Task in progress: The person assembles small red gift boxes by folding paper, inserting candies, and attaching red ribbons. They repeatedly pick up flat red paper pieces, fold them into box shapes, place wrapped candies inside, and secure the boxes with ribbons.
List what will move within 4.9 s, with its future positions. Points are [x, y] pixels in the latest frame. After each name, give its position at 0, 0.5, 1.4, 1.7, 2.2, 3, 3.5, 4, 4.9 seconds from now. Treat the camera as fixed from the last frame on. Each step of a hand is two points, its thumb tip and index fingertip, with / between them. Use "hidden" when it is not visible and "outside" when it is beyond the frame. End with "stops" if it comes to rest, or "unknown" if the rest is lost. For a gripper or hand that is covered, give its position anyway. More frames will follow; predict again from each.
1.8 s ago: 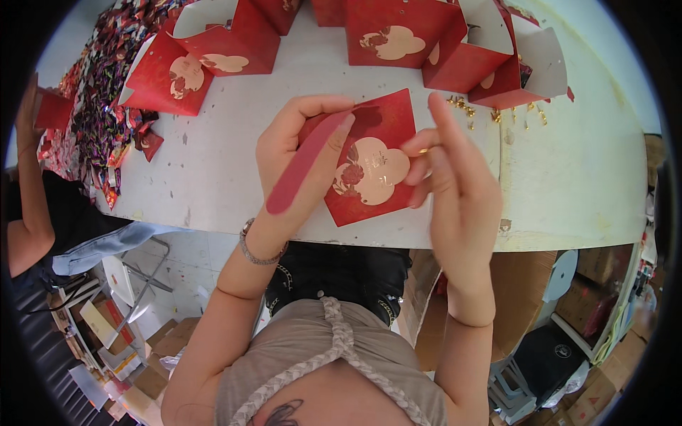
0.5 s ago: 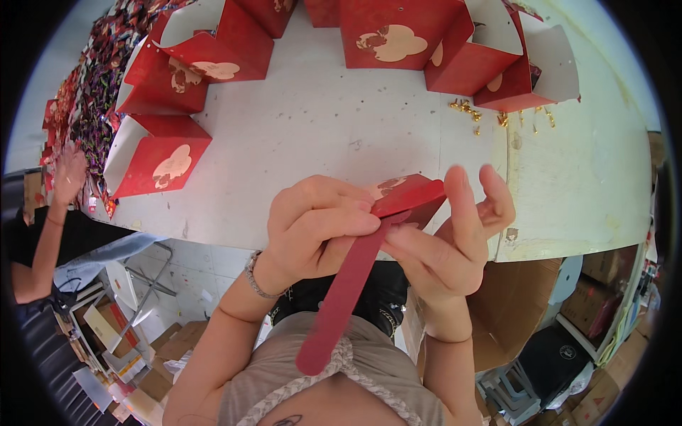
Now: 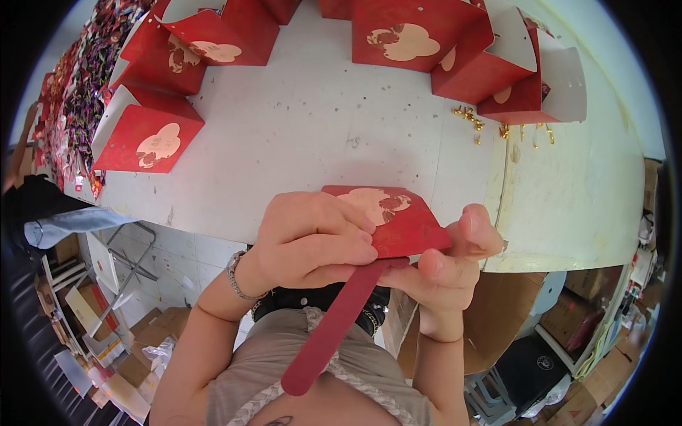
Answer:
red paper gift box: [388, 222] [380, 224] [377, 224] [378, 220] [385, 219] [383, 222] [379, 222] [375, 227] [371, 215]
dark red ribbon strap: [332, 326] [329, 334] [336, 338] [343, 330] [325, 327] [316, 318] [344, 328] [356, 329] [358, 323]
left hand: [370, 261]/[361, 251] [365, 268]/[363, 257] [367, 285]/[368, 263] [370, 272]/[369, 254] [372, 255]/[373, 237] [370, 250]/[371, 234] [362, 267]/[367, 255] [362, 277]/[370, 274] [364, 264]/[372, 261]
right hand: [372, 265]/[378, 271] [379, 273]/[384, 276] [365, 284]/[392, 278] [369, 276]/[396, 272] [370, 280]/[408, 266] [365, 266]/[397, 259] [382, 275]/[397, 285] [385, 292]/[390, 288] [387, 292]/[391, 282]

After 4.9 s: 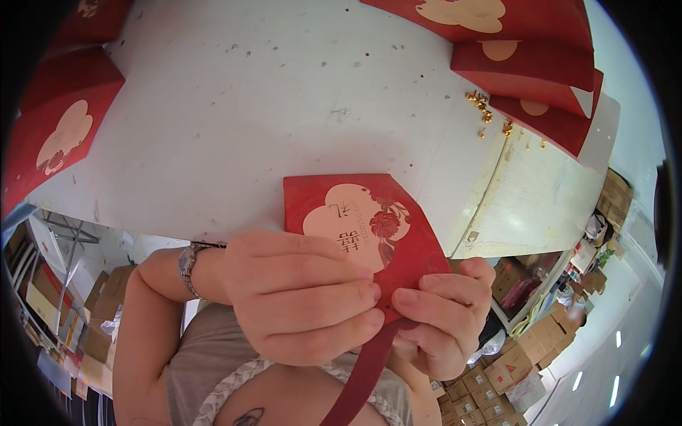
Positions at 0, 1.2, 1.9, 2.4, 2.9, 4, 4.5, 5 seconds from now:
red paper gift box: [364, 236] [355, 246] [346, 270] [364, 269] [366, 272] [373, 290] [359, 285] [349, 206]
dark red ribbon strap: [362, 375] [348, 376] [305, 372] [305, 372] [275, 313] [282, 267] [253, 239] [435, 159]
small gold pin fastener: hidden hidden hidden hidden [366, 293] [385, 290] [395, 274] hidden
left hand: [360, 307]/[374, 311] [364, 315]/[359, 307] [316, 332]/[324, 337] [330, 320]/[328, 324] [346, 286]/[345, 292] [379, 273]/[391, 282] [367, 271]/[387, 262] [347, 270]/[355, 202]
right hand: [381, 326]/[390, 325] [366, 307]/[382, 307] [351, 320]/[362, 322] [358, 309]/[374, 343] [358, 283]/[383, 303] [376, 278]/[411, 302] [393, 257]/[414, 296] [442, 151]/[446, 148]

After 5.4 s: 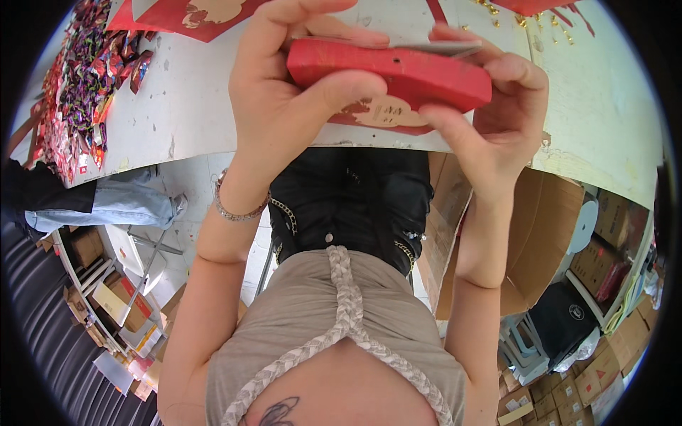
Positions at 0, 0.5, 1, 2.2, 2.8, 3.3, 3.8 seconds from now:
red paper gift box: [386, 87] [395, 81] [382, 87] [368, 86] [353, 98] [351, 93] [352, 101]
left hand: [366, 92]/outside [371, 72]/[355, 42] [346, 44]/outside [346, 47]/[339, 22] [349, 60]/[336, 30] [351, 55]/[328, 21] [342, 66]/[315, 45]
right hand: [429, 111]/[483, 47] [431, 73]/[471, 49] [398, 106]/[439, 48] [400, 43]/[403, 37] [383, 58]/[389, 41] [379, 52]/[387, 32] [374, 58]/[384, 42]

